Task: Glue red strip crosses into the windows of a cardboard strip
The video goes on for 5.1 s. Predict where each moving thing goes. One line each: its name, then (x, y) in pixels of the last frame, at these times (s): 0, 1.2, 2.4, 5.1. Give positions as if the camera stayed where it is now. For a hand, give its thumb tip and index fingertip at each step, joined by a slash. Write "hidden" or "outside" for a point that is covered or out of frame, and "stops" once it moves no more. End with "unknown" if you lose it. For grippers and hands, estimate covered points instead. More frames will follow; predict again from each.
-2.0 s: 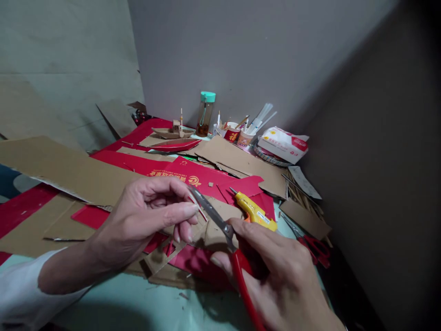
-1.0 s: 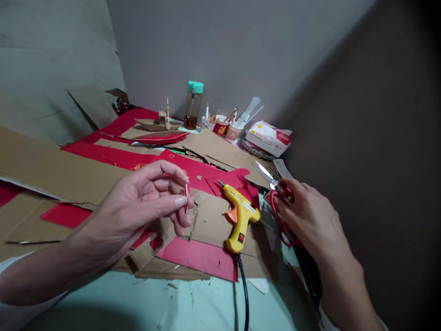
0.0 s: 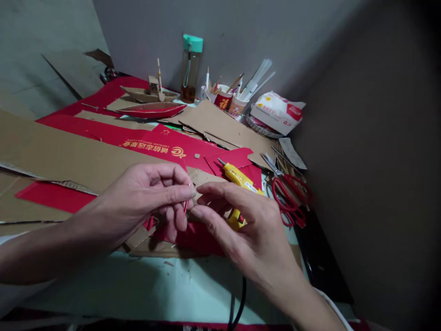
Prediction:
thin red strip: (187, 199) (201, 199) hidden hidden
cardboard strip with windows: (157, 222) (157, 222) (157, 222) (188, 231)
left hand: (204, 188)/(193, 198) (206, 196)/(220, 179) unknown
right hand: (193, 208)/(193, 198) (206, 200)/(209, 175) (228, 192)/(222, 187) (202, 207)/(193, 202)

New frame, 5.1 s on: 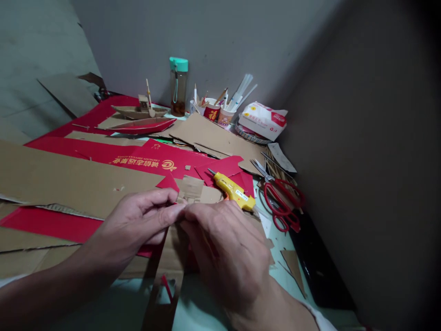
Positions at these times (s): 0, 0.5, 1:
cardboard strip with windows: (175, 248) (161, 232) (154, 233)
right hand: (188, 221)/(179, 217) (225, 206)/(245, 213) (235, 215)/(248, 214)

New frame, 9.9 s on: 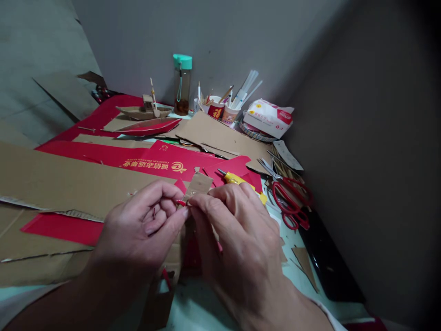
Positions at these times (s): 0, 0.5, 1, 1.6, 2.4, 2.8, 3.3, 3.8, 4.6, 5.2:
thin red strip: (183, 203) hidden hidden (203, 201) (185, 202) (186, 203) (185, 204) (185, 203) stops
cardboard strip with windows: (176, 250) (177, 258) (177, 261) (174, 236) (197, 231) (195, 230) (191, 228) (194, 224) (201, 234) (204, 241)
left hand: (189, 206)/(183, 206) (186, 214)/(187, 214) (186, 214)/(187, 215) (192, 196)/(176, 193) (195, 209)/(173, 211) (195, 211)/(169, 216) (193, 211)/(168, 218) (196, 210)/(181, 214) (192, 205)/(169, 216) (196, 208)/(182, 213)
right hand: (200, 206)/(190, 208) (196, 203)/(183, 211) (196, 207)/(189, 224) (207, 190)/(212, 194) (201, 202)/(200, 208) (202, 206)/(201, 211) (201, 208)/(200, 215) (206, 208)/(204, 220) (208, 199)/(209, 204) (205, 207)/(205, 219)

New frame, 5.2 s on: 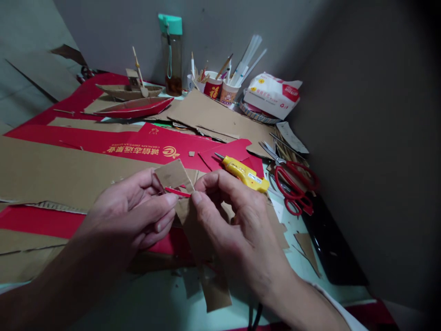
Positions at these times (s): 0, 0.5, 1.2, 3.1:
thin red strip: (178, 192) (184, 190) (172, 178) (182, 164)
cardboard strip with windows: (196, 232) (201, 239) (179, 229) (164, 220)
left hand: (187, 196)/(172, 201) (182, 189)/(160, 197) (174, 181)/(153, 181) (192, 188)/(186, 193)
right hand: (198, 194)/(197, 208) (200, 191)/(200, 201) (181, 206)/(189, 211) (172, 195)/(188, 211)

